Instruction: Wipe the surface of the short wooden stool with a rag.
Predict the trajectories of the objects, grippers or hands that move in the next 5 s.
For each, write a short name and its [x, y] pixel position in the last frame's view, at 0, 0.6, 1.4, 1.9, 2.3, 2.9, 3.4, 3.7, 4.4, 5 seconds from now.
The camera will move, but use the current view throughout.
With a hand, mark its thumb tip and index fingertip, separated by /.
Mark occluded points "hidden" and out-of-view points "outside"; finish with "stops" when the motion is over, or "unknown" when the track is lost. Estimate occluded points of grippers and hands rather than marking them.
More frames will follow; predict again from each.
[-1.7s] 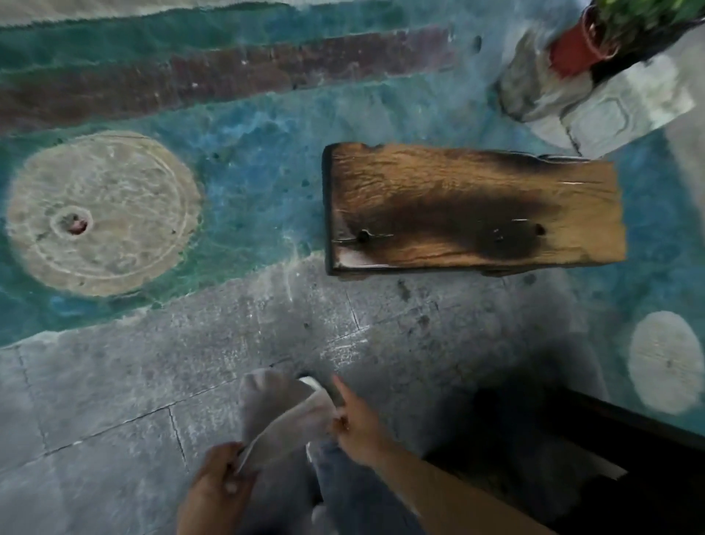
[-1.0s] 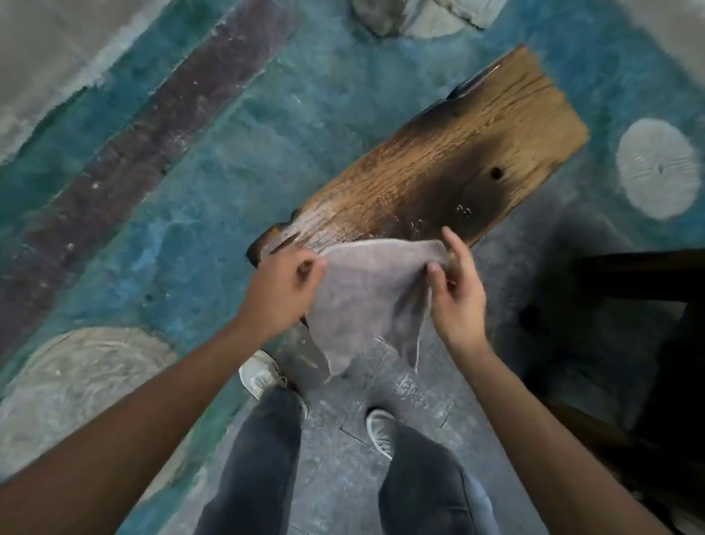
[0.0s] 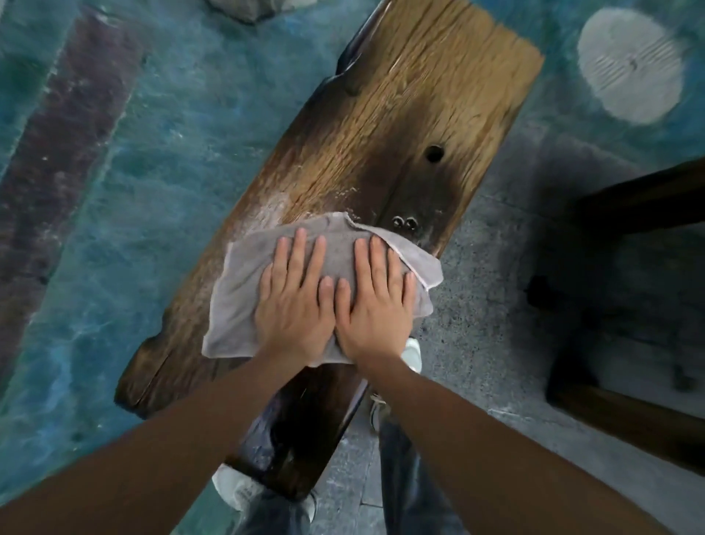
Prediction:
light grey rag: [322, 285] [359, 134] [410, 73] [398, 140] [331, 274] [277, 355] [336, 163] [386, 52] [337, 260] [293, 390]
left hand: [324, 281]/[312, 237] [390, 66]/[373, 27] [440, 18]/[393, 17] [394, 126]/[401, 93] [284, 290]/[293, 249] [247, 372]/[233, 319] [365, 135]/[336, 90] [406, 26]/outside [366, 288]/[363, 248] [166, 490]/[145, 432]
right hand: [346, 279]/[366, 242] [402, 72]/[398, 42] unknown

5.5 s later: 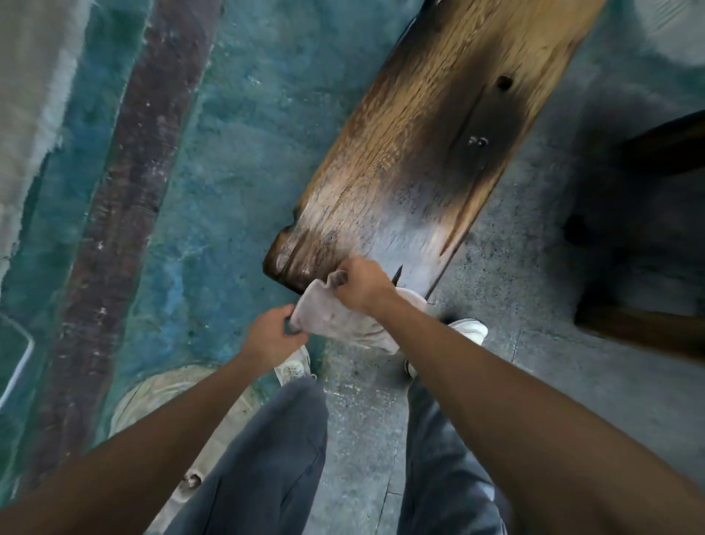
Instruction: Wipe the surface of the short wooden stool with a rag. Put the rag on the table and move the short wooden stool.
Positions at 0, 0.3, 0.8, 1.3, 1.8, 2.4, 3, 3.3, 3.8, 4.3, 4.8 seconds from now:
light grey rag: [350, 314] [363, 322] [634, 286] outside stops
short brown wooden stool with dark patch: [430, 149] [430, 149] [430, 149] [430, 149] [430, 149] [430, 149] [443, 149] [445, 150] [435, 149] [470, 158] [465, 156]
left hand: [305, 336]/[298, 330] [334, 319]/[343, 316] outside outside [664, 60]/outside [281, 114]/[317, 63] [376, 210]/[397, 181] [377, 209]/[400, 181] [380, 211]/[403, 182] [433, 242]/[451, 210] [441, 251]/[456, 218]
right hand: [337, 282]/[338, 280] [491, 319]/[480, 323] outside outside outside [340, 391]/[361, 395] [390, 293]/[381, 350] [387, 302]/[386, 353] [388, 304]/[386, 350] [454, 328]/[456, 368] [465, 336]/[471, 380]

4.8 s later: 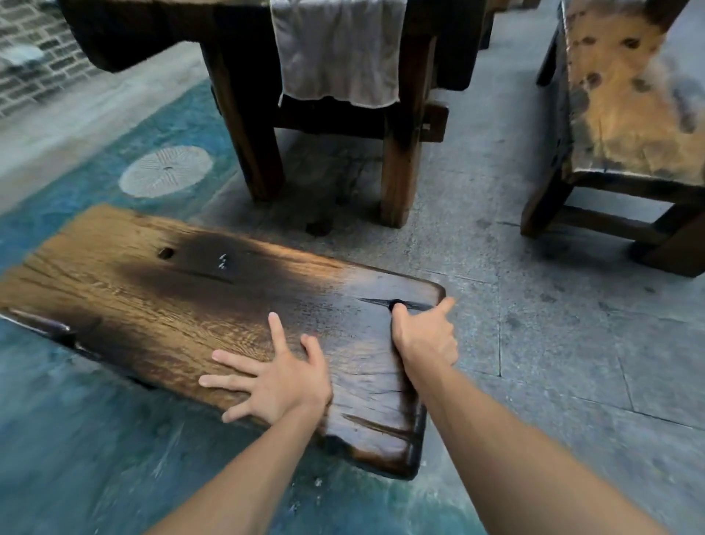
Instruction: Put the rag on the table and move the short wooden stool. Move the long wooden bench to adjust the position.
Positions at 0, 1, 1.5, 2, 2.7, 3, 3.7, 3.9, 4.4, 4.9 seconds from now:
short brown wooden stool with dark patch: [220, 314] [253, 310] stops
long wooden bench with backrest: [628, 94] [628, 94] [628, 94] [628, 94] [628, 94] [628, 94] [628, 94] [628, 94] [628, 94] outside
left hand: [302, 332]/[267, 316] outside outside outside outside outside outside outside outside outside
right hand: [402, 306]/[452, 301] outside unknown

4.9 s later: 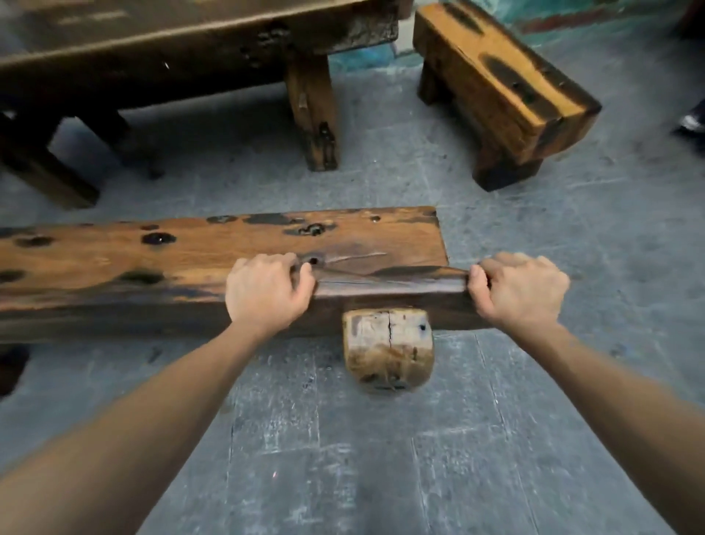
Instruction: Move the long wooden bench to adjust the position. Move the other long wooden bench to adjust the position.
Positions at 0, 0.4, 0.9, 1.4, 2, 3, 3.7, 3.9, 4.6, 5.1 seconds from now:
long wooden bench with backrest: [187, 270] [171, 294] [153, 270] [174, 221] [171, 232] [174, 218] [210, 193] [227, 205] [396, 186] [396, 186]
left hand: [305, 267]/[289, 284] [293, 263]/[284, 285] [319, 206]/[306, 222] [328, 157]/[316, 182] [331, 157]/[316, 164] [340, 167]/[318, 186] [345, 167]/[322, 181] [342, 169]/[316, 182] [547, 113]/[552, 119] [645, 48]/[630, 62]
right hand: [477, 266]/[492, 288] [478, 261]/[492, 273] [477, 195]/[486, 212] [480, 143]/[489, 154] [468, 142]/[485, 155] [461, 150]/[477, 167] [472, 124]/[456, 141] [483, 100]/[454, 127] [662, 68]/[647, 91] [650, 72]/[647, 68]

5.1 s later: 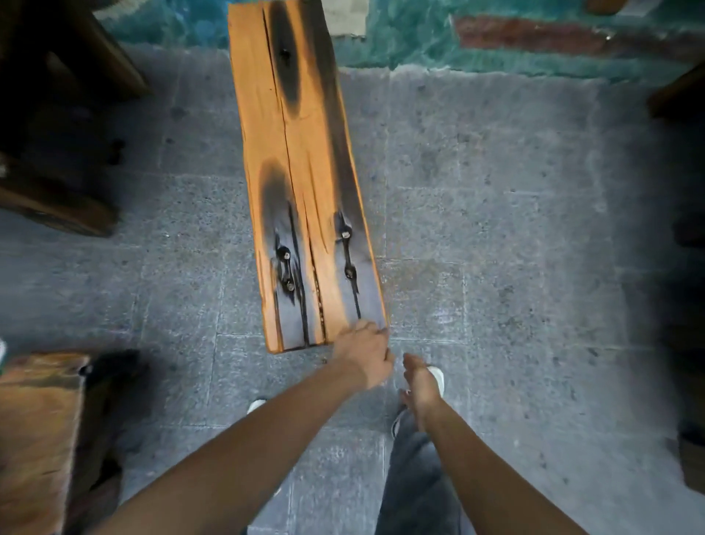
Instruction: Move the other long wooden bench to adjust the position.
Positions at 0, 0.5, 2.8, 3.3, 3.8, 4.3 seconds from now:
orange and black backless wooden bench: [303, 171] [303, 171] hidden hidden [253, 222] [213, 225]
left hand: [391, 345]/[381, 340] [412, 325]/[411, 322] unknown
right hand: [408, 360]/[397, 364] [406, 328]/[400, 336] unknown

